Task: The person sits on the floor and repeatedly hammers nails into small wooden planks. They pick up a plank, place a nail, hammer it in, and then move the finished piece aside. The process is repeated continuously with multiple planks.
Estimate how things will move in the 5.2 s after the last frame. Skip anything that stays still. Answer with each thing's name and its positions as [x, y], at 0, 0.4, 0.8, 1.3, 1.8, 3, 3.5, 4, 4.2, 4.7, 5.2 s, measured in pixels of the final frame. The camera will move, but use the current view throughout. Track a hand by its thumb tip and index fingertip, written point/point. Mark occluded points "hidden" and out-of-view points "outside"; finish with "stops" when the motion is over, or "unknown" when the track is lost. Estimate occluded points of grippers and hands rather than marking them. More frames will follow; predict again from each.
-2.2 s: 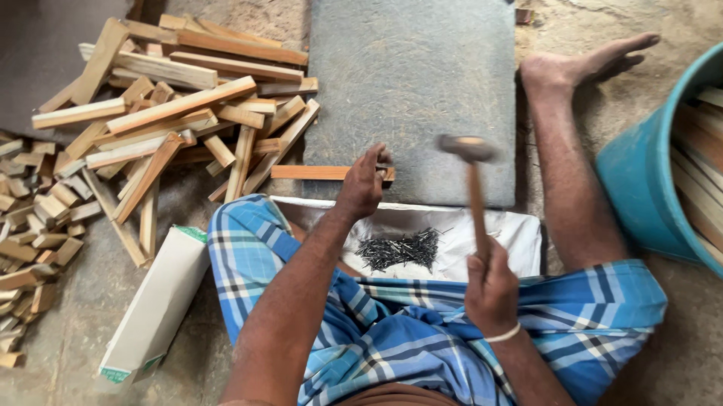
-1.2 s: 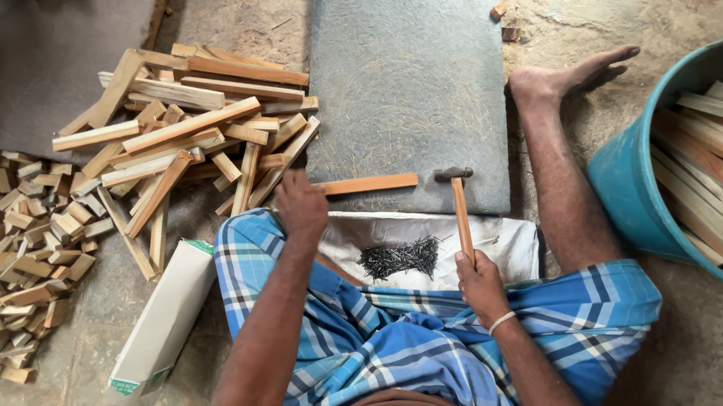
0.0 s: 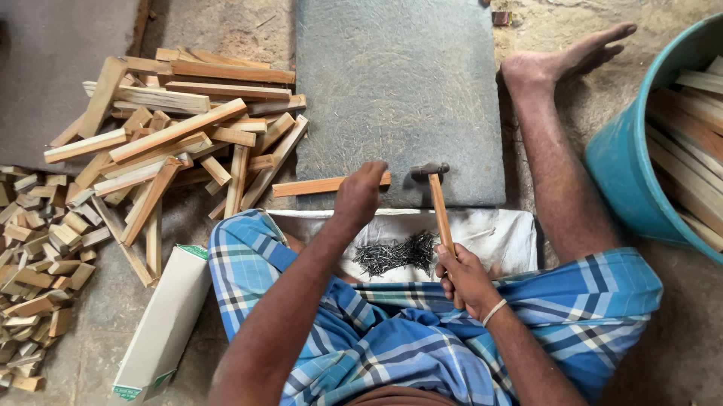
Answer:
hammer with wooden handle: [439, 208] [434, 190] [450, 184] [441, 204] [454, 237] [454, 237] [454, 237] [454, 237] [454, 237] [454, 237] [445, 203]
bunch of wooden planks: hidden hidden hidden hidden outside outside outside outside [504, 158] [354, 113] [372, 92]
pale wooden plank: hidden hidden hidden hidden hidden hidden hidden hidden hidden [372, 155] [384, 125]
left hand: [374, 181]/[381, 169] [388, 177]/[383, 158] [383, 176]/[378, 150] [368, 194]/[383, 171] unknown
right hand: [439, 247]/[436, 259] [443, 248]/[452, 243] [456, 248]/[466, 237] [444, 259]/[450, 257] [691, 200]/outside [619, 219]/[675, 180] unknown

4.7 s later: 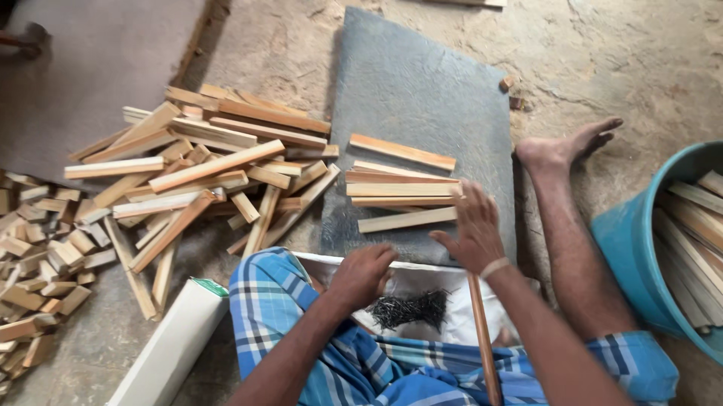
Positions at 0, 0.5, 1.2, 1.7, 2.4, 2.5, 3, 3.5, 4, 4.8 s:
hammer with wooden handle: [480, 321] [479, 276] [485, 264] [484, 264] [463, 266] [450, 267] [476, 268] [470, 262] [459, 260] [481, 267]
bunch of wooden planks: [403, 184] [428, 172] stops
pale wooden plank: [407, 220] [419, 193] [387, 232] [381, 226] [382, 234] [382, 234] [382, 234] [366, 228] [361, 227] [392, 212]
left hand: [390, 280]/[395, 260] [411, 204]/[414, 194] [371, 224]/[380, 218] [376, 227]/[384, 220] [432, 309]/[444, 304] [433, 304]/[436, 301] [393, 230]/[396, 216] [401, 222]/[404, 213] [397, 224]/[402, 212] [401, 189]/[405, 178]
right hand: [434, 238]/[454, 189] [468, 322]/[481, 289] [470, 295]/[470, 278] [471, 296]/[465, 293] [450, 303]/[446, 296] [442, 306]/[438, 299] [461, 305]/[457, 302] [458, 301]/[456, 304] [461, 305]/[472, 300] [468, 307]/[468, 317]

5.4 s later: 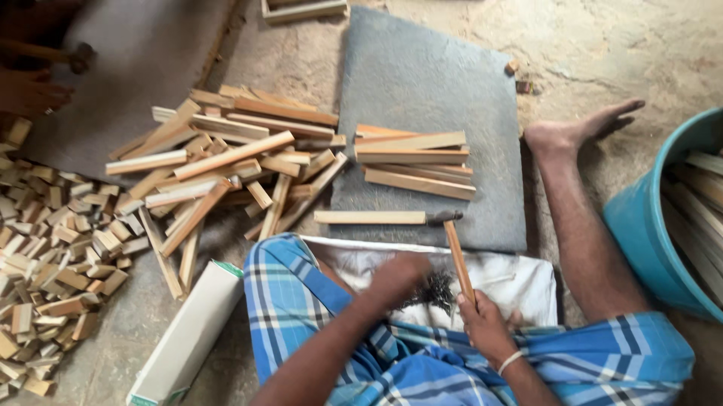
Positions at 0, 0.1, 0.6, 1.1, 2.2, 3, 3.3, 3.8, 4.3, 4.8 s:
hammer with wooden handle: [458, 256] [453, 254] [446, 258] [453, 254] [461, 239] [496, 247] [492, 243] [491, 242] [491, 242] [454, 250]
pale wooden plank: [369, 218] [369, 218] [369, 218] [369, 218] [352, 218] [307, 163] [226, 116] [242, 141] stops
tan wooden plank: [419, 185] [419, 185] [419, 185] [419, 185] [419, 185] [419, 185] [419, 185] [416, 185] [385, 214] [364, 215]
left hand: [419, 276]/[423, 272] [431, 295]/[434, 290] [428, 299]/[429, 295] [397, 226]/[401, 217] [398, 218]/[403, 204] [322, 179]/[337, 172] [192, 155]/[181, 153] [402, 204]/[399, 174] [374, 222]/[380, 217] [434, 299]/[438, 294]
right hand: [458, 296]/[457, 306] [458, 297]/[456, 304] [450, 302]/[450, 307] [454, 295]/[452, 303] [469, 294]/[477, 287] [487, 285]/[483, 295] [483, 283]/[480, 293] [482, 281]/[478, 291] [485, 282]/[482, 292] [457, 296]/[455, 299]

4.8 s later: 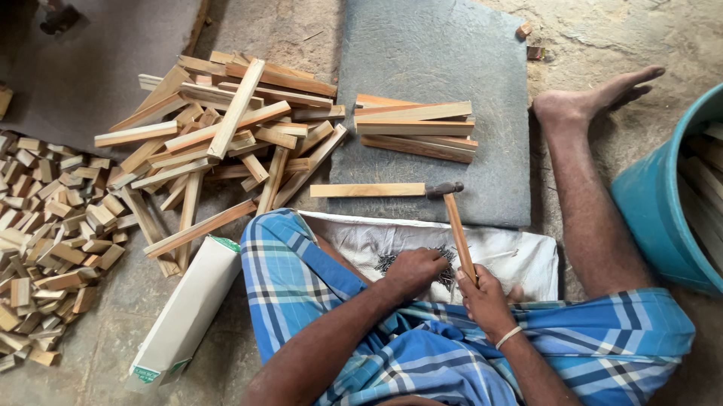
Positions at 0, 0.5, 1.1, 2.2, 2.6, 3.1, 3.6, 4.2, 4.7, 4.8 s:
hammer with wooden handle: [458, 228] [467, 229] [465, 227] [462, 227] [473, 221] [476, 225] [457, 226] [464, 223] [461, 216] [460, 206]
tan wooden plank: [367, 191] [367, 191] [361, 191] [358, 194] [363, 188] [375, 188] [355, 189] stops
left hand: [435, 277]/[439, 271] [434, 274]/[429, 261] [410, 183]/[409, 171] [401, 186]/[399, 163] [415, 182]/[423, 163] [347, 193]/[329, 174] [423, 268]/[433, 261] [398, 195]/[403, 186] [403, 182]/[407, 173] [402, 182]/[406, 173]
right hand: [459, 274]/[456, 277] [459, 272]/[459, 276] [462, 266]/[456, 272] [469, 267]/[480, 263] [480, 267]/[483, 272] [476, 265]/[472, 276] [463, 267]/[461, 279] [465, 263]/[454, 265] [463, 261]/[466, 267] [465, 262]/[471, 260]

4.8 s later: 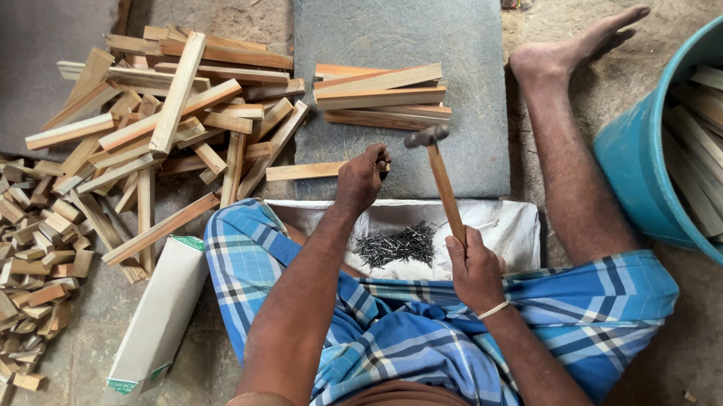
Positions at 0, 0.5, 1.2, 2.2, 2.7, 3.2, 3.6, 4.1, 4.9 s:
hammer with wooden handle: [442, 180] [492, 193] [475, 194] [472, 195] [438, 196] [450, 200] [450, 199] [441, 201] [444, 202]
tan wooden plank: [325, 170] [328, 170] [198, 128] [107, 108] stops
pale plank with orange stripe: [381, 99] [381, 99] [381, 99] [360, 165] [340, 168] [340, 168] [352, 168] [347, 167] [330, 171]
left hand: [381, 160]/[384, 149] [374, 164]/[376, 137] [257, 129]/[271, 107] [316, 178]/[327, 167] [419, 248]/[425, 241] [397, 220]/[401, 205] [355, 181]/[363, 175] [413, 254]/[419, 247] [379, 162]/[383, 150]
right hand: [450, 239]/[457, 237] [474, 253]/[482, 239] [467, 243]/[468, 257] [461, 235]/[461, 247] [444, 240]/[443, 252] [445, 241]/[444, 248] [444, 243]/[444, 249] stops

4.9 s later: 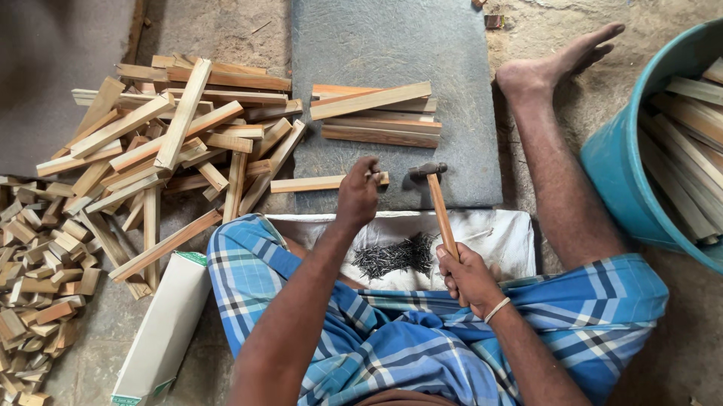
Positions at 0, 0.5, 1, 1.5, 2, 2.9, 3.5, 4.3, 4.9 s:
hammer with wooden handle: [439, 210] [436, 197] [468, 195] [447, 201] [447, 206] [444, 208] [440, 210] [425, 209] [453, 193]
pale plank with orange stripe: [329, 183] [328, 183] [328, 183] [327, 180] [346, 185] [329, 188] [326, 188] stops
left hand: [376, 174]/[379, 162] [382, 172]/[383, 164] [374, 176]/[375, 152] [381, 168]/[385, 155] [313, 185]/[300, 172] [404, 253]/[411, 245] [374, 179]/[376, 165] [379, 182]/[378, 169] [367, 201]/[372, 180]
right hand: [438, 250]/[439, 260] [443, 248]/[448, 244] [464, 254]/[472, 242] [450, 250]/[453, 254] [445, 250]/[447, 260] [439, 252]/[441, 255] [441, 250]/[434, 250] [440, 253]/[451, 250] [460, 250]/[468, 252]

